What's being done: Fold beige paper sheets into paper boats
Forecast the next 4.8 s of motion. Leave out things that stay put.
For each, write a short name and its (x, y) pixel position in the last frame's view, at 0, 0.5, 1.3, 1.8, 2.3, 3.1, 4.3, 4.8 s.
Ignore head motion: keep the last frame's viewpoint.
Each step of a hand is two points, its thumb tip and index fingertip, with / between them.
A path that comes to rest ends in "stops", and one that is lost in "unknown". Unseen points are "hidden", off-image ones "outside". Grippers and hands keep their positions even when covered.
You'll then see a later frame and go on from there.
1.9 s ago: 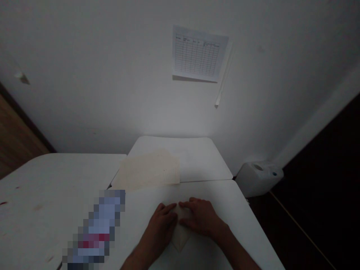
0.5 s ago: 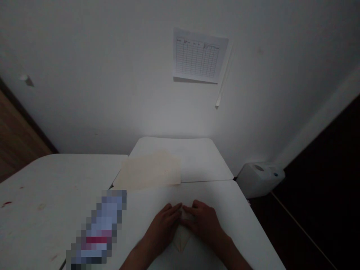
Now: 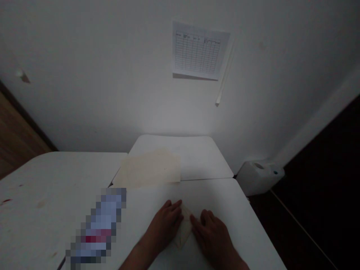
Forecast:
folded beige paper: (184, 227) (185, 226) (181, 224) (182, 225) (182, 215) (185, 221) stops
left hand: (179, 217)/(181, 220) (177, 223)/(184, 220) (168, 220)/(173, 209) (170, 217)/(171, 222) (164, 218)/(175, 216) (172, 219)/(184, 210) (167, 225)/(183, 213) (175, 216)/(181, 216)
right hand: (196, 229)/(190, 218) (199, 226)/(194, 220) (197, 218)/(195, 216) (196, 216)/(196, 218) (199, 213)/(195, 216) (193, 215)/(192, 218) (195, 219)/(185, 217) (193, 215)/(190, 219)

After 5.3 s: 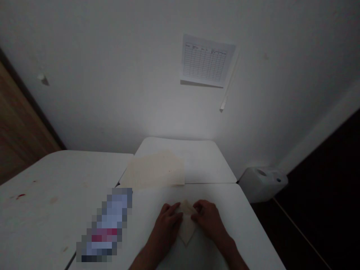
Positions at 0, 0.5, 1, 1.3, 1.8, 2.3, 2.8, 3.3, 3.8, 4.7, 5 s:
left hand: (179, 218)/(184, 220) (171, 220)/(177, 216) (171, 219)/(174, 225) (174, 235)/(184, 219) (182, 241)/(191, 227) (182, 242)/(189, 232) (183, 242)/(189, 233) (183, 241)/(189, 233) (183, 241)/(189, 233) (181, 235)/(189, 230) (177, 233)/(188, 230)
right hand: (197, 216)/(194, 210) (197, 218)/(196, 219) (200, 219)/(197, 221) (201, 221)/(196, 223) (201, 221)/(195, 220) (201, 222)/(195, 222) (201, 224)/(195, 223) (198, 229)/(189, 218) (203, 229)/(197, 217) (193, 224)/(186, 219) (187, 233)/(187, 219)

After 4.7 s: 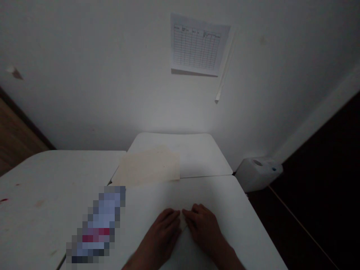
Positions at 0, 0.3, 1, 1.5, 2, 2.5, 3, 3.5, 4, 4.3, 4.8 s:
folded beige paper: (182, 221) (182, 220) (182, 222) (177, 219) (178, 220) (182, 220) (182, 220) (180, 219) (180, 220) (179, 221) (175, 193)
left hand: (176, 230)/(184, 224) (173, 228)/(183, 224) (172, 227)/(182, 226) (167, 223)/(170, 220) (164, 232)/(176, 217) (172, 235)/(182, 217) (175, 231)/(182, 218) (171, 222)/(173, 214) (167, 217)/(168, 211) (166, 217)/(168, 211) (162, 200)/(160, 195)
right hand: (188, 218)/(182, 214) (182, 228)/(182, 214) (183, 234)/(179, 213) (183, 234)/(180, 212) (183, 233)/(181, 212) (192, 227)/(191, 211) (198, 217)/(196, 211) (185, 226)/(184, 215) (194, 219)/(193, 210) (193, 218)/(194, 214) (188, 202)/(188, 205)

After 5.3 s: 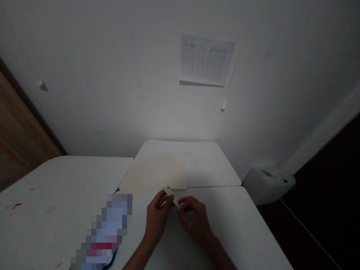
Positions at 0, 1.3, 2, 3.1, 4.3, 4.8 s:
folded beige paper: (174, 198) (173, 198) (173, 198) (178, 201) (179, 208) (179, 209)
left hand: (174, 196)/(171, 192) (175, 203)/(175, 195) (176, 205)/(174, 197) (176, 205)/(173, 195) (174, 206)/(176, 197) (170, 206)/(175, 201)
right hand: (180, 211)/(181, 213) (178, 211)/(179, 208) (179, 211)/(179, 206) (185, 203)/(183, 197) (184, 202)/(181, 199) (186, 203)/(183, 200)

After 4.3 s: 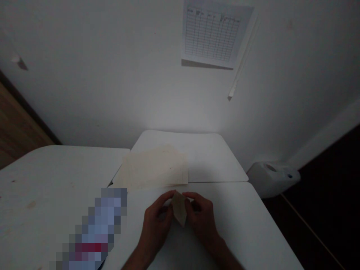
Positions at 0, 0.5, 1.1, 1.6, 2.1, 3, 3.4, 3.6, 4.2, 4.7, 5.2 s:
folded beige paper: (179, 207) (180, 207) (180, 205) (182, 203) (182, 210) (185, 217) (185, 217) (190, 217) (186, 212) stops
left hand: (173, 205)/(176, 194) (169, 204)/(175, 199) (171, 204)/(177, 200) (172, 207)/(180, 208) (175, 203)/(178, 197) (183, 211)/(188, 207) (179, 208)/(180, 197) (187, 229)/(192, 213) (177, 224)/(189, 215) (176, 225)/(186, 212) (176, 225)/(186, 223)
right hand: (186, 200)/(182, 197) (188, 201)/(184, 197) (191, 202)/(185, 199) (187, 195)/(186, 193) (184, 198)/(186, 194) (183, 203)/(183, 203) (185, 202)/(185, 201) (185, 202)/(184, 198) (189, 208)/(185, 204) (187, 208)/(183, 202) (188, 207)/(181, 203)

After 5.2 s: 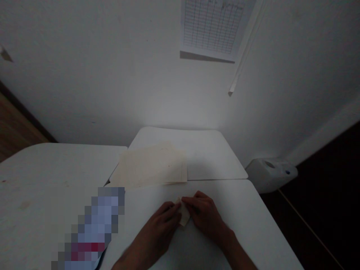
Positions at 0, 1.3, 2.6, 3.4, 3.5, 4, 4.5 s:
left hand: (175, 224)/(185, 222) (178, 220)/(186, 202) (176, 216)/(181, 217) (173, 215)/(175, 212) (172, 214)/(174, 211) (172, 220)/(177, 214) (173, 238)/(179, 224)
right hand: (187, 205)/(180, 202) (198, 216)/(194, 215) (185, 202)/(182, 200) (187, 209)/(182, 197) (186, 209)/(182, 197) (183, 199)/(184, 202) (182, 199)/(183, 198)

